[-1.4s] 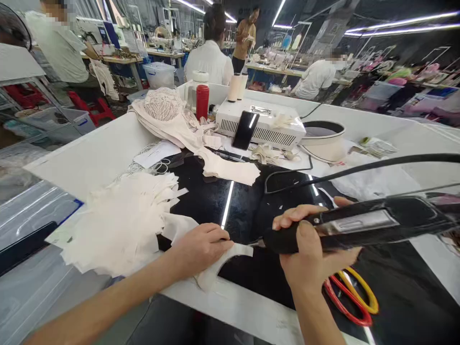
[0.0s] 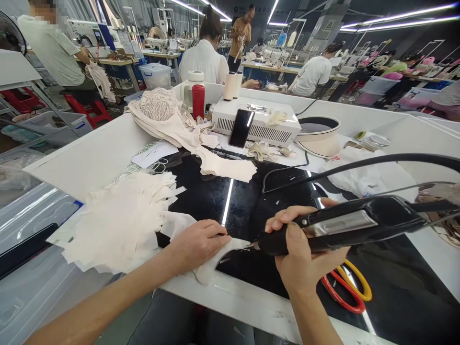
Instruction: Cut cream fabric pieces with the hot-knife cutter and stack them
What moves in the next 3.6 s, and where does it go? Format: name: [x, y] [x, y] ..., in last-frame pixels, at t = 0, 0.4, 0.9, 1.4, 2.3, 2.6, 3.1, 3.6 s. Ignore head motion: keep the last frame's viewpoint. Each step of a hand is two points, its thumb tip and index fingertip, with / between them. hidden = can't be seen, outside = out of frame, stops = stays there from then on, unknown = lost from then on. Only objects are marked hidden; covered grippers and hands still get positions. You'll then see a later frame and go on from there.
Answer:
black hot-knife cutter: [345, 226] [351, 242] [353, 260] [356, 266] [326, 226] [319, 223] [307, 212] [299, 207]
cream fabric piece: [203, 247] [202, 234] [199, 231] [199, 231] [201, 235] [200, 235] [200, 233] [198, 232]
left hand: [225, 242]/[231, 239] [203, 245]/[225, 240] [204, 245]/[224, 244] [214, 250]/[227, 248] [229, 284]/[234, 252] [227, 285]/[233, 253] stops
right hand: [284, 217]/[323, 201] [283, 229]/[329, 212] [282, 241]/[327, 225] [283, 245]/[333, 227] [269, 217]/[308, 201] [265, 215]/[300, 199] [258, 208]/[288, 192] [250, 205]/[280, 188]

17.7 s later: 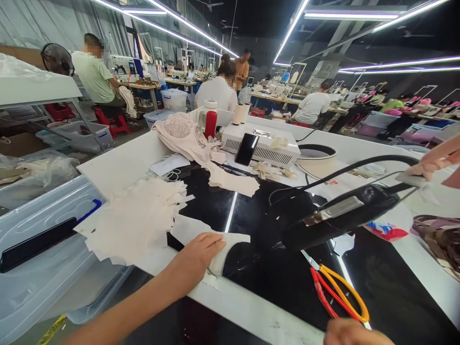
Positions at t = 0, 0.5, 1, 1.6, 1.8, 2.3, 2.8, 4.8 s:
black hot-knife cutter: [338, 217] [367, 219] [348, 243] [336, 249] [335, 248] [334, 246] [332, 245] hidden
left hand: [200, 254]/[227, 245] [215, 247]/[220, 245] [218, 246]/[217, 240] [242, 268]/[244, 270] [237, 261]/[241, 264] [227, 256]/[237, 256] [230, 269]/[236, 255] [234, 273]/[238, 262]

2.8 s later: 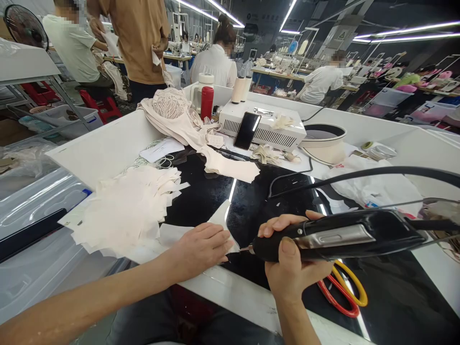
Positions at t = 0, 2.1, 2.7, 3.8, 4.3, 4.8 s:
black hot-knife cutter: [339, 237] hidden [333, 223] [310, 210] [325, 227] [325, 228]
left hand: [227, 256]/[232, 243] [231, 261]/[235, 250] [222, 255]/[235, 247] [225, 258]/[237, 247] [222, 263]/[227, 246] [220, 263]/[230, 247]

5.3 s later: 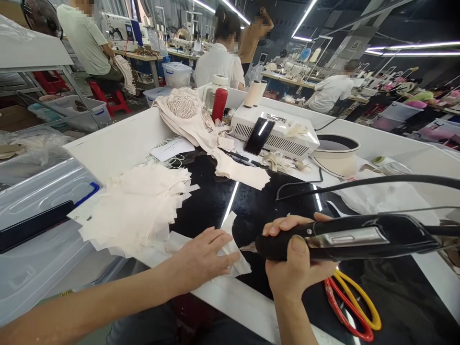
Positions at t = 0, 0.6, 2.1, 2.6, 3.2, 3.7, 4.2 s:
black hot-knife cutter: [346, 238] [338, 232] [313, 223] [330, 234] [322, 225] [311, 216] [305, 212]
cream fabric piece: [218, 247] [218, 247] [227, 251] [222, 255] stops
left hand: [228, 271]/[239, 255] [229, 273]/[239, 256] [219, 240]/[230, 242] [219, 242]/[232, 245] stops
right hand: [289, 229]/[316, 216] [283, 223]/[310, 211] [263, 220]/[291, 215] [281, 227]/[308, 217] [282, 219]/[304, 210] [274, 211]/[299, 205] [269, 208]/[295, 200]

